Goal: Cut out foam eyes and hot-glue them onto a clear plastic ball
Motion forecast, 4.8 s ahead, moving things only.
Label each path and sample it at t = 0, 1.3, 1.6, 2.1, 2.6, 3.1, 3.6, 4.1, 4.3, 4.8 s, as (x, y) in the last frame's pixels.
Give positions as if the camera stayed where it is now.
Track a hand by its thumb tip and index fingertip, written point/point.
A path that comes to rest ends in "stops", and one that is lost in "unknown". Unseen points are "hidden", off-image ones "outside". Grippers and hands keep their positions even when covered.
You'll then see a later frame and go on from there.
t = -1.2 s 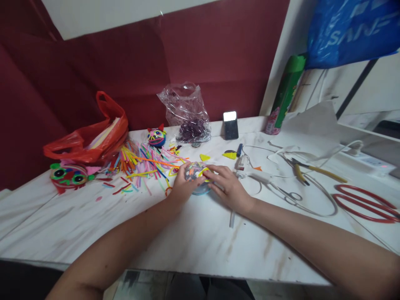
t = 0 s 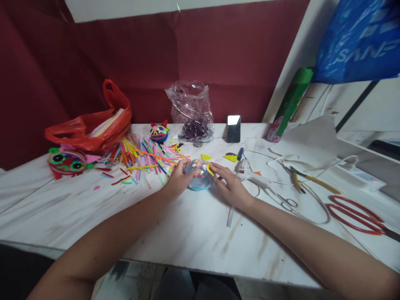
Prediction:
clear plastic ball with foam eye: (199, 175) (198, 175) (197, 174) (193, 173) (197, 178) (198, 174) (196, 173) (191, 169) (192, 170) (195, 171)
left hand: (200, 170)/(193, 163) (201, 175)/(191, 161) (205, 179)/(191, 161) (196, 175)/(190, 159) (199, 185)/(196, 162) (201, 186)/(194, 160) (200, 181)/(192, 158) (197, 175)/(191, 156) (198, 178)/(191, 156) (198, 182)/(193, 158)
right hand: (214, 179)/(206, 167) (216, 181)/(206, 170) (214, 185)/(203, 172) (218, 180)/(211, 167) (210, 190)/(201, 183) (210, 188)/(200, 178) (221, 172)/(223, 180) (244, 158)/(240, 158) (284, 147)/(280, 156) (254, 179)/(252, 179)

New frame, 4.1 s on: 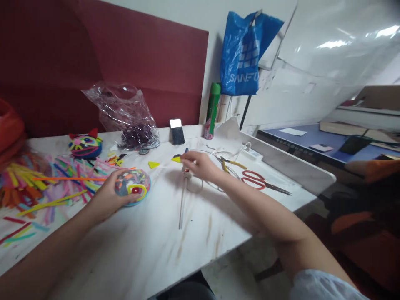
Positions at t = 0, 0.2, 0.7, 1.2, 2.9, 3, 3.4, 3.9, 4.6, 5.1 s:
clear plastic ball with foam eye: (132, 187) (135, 187) (138, 187) (144, 192) (148, 192) stops
white hot glue gun: (187, 171) (187, 171) (189, 172) (199, 181) (187, 206) (187, 206) (187, 206) (186, 205) stops
left hand: (141, 191)/(131, 171) (143, 194)/(133, 171) (144, 199)/(135, 173) (150, 206)/(144, 176) (152, 207)/(148, 177) stops
right hand: (184, 161)/(181, 162) (211, 146)/(211, 153) (198, 177)/(197, 177) (193, 189)/(193, 190) (186, 203)/(186, 207) unknown

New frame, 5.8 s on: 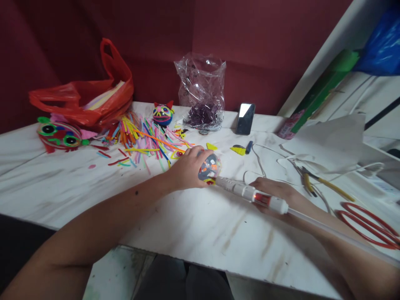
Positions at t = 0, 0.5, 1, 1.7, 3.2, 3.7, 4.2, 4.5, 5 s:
clear plastic ball with foam eye: (209, 168) (209, 169) (203, 163) hidden (198, 161) (200, 161) (198, 159) (200, 156) (202, 159)
white hot glue gun: (259, 198) (267, 194) (271, 161) (257, 172) stops
left hand: (207, 184)/(213, 154) (208, 185)/(213, 154) (206, 178)/(204, 148) unknown
right hand: (254, 197)/(250, 198) (256, 197)/(255, 197) (270, 170)/(271, 170) (259, 176)/(256, 168) (211, 172)/(203, 162) (212, 172)/(203, 163) (219, 165)/(217, 151) (215, 166)/(215, 156) (218, 167)/(214, 153)

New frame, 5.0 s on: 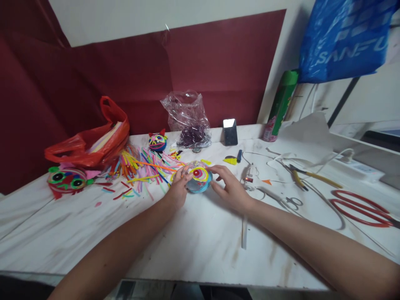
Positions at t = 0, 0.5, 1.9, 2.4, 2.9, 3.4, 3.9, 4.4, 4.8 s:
left hand: (192, 173)/(189, 165) (195, 175)/(188, 168) (196, 177)/(187, 168) (195, 178)/(187, 163) (199, 180)/(188, 164) (202, 186)/(190, 165) (208, 190)/(193, 167) (197, 178)/(189, 167) (193, 172)/(191, 167)
right hand: (212, 182)/(206, 170) (210, 185)/(206, 171) (209, 184)/(208, 168) (205, 188)/(208, 164) (205, 189)/(208, 165) (205, 187)/(208, 167) (207, 183)/(208, 169) (211, 175)/(207, 169) (213, 174)/(209, 170)

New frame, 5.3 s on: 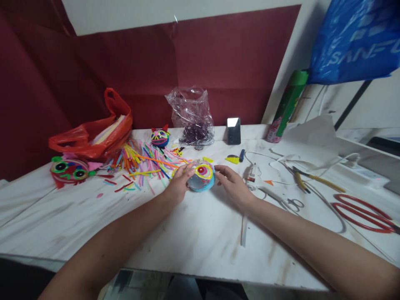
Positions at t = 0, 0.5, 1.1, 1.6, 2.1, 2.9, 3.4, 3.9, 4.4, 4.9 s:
left hand: (196, 168)/(193, 164) (194, 168)/(192, 163) (201, 172)/(195, 166) (204, 183)/(194, 161) (204, 188)/(195, 162) (207, 192)/(198, 165) (211, 194)/(199, 163) unknown
right hand: (215, 173)/(212, 169) (216, 172)/(218, 174) (206, 191)/(210, 166) (209, 184)/(211, 161) (208, 186)/(212, 161) (209, 186)/(214, 164) (210, 187)/(216, 165) (222, 162)/(227, 168) (223, 168)/(219, 164) (215, 177)/(215, 160)

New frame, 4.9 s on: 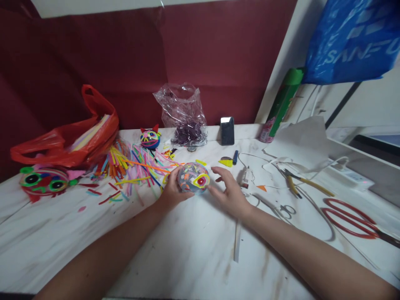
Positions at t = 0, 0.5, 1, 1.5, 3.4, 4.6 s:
clear plastic ball with foam eye: (194, 178) (197, 184) (196, 187) (195, 187) stops
left hand: (194, 195)/(183, 168) (196, 197)/(188, 171) (195, 190)/(187, 174) (196, 191)/(187, 174) (193, 184)/(184, 170) (197, 192)/(184, 171)
right hand: (208, 188)/(208, 169) (202, 199)/(205, 170) (202, 202)/(203, 174) (201, 202)/(202, 174) (205, 193)/(203, 173) (205, 197)/(202, 177)

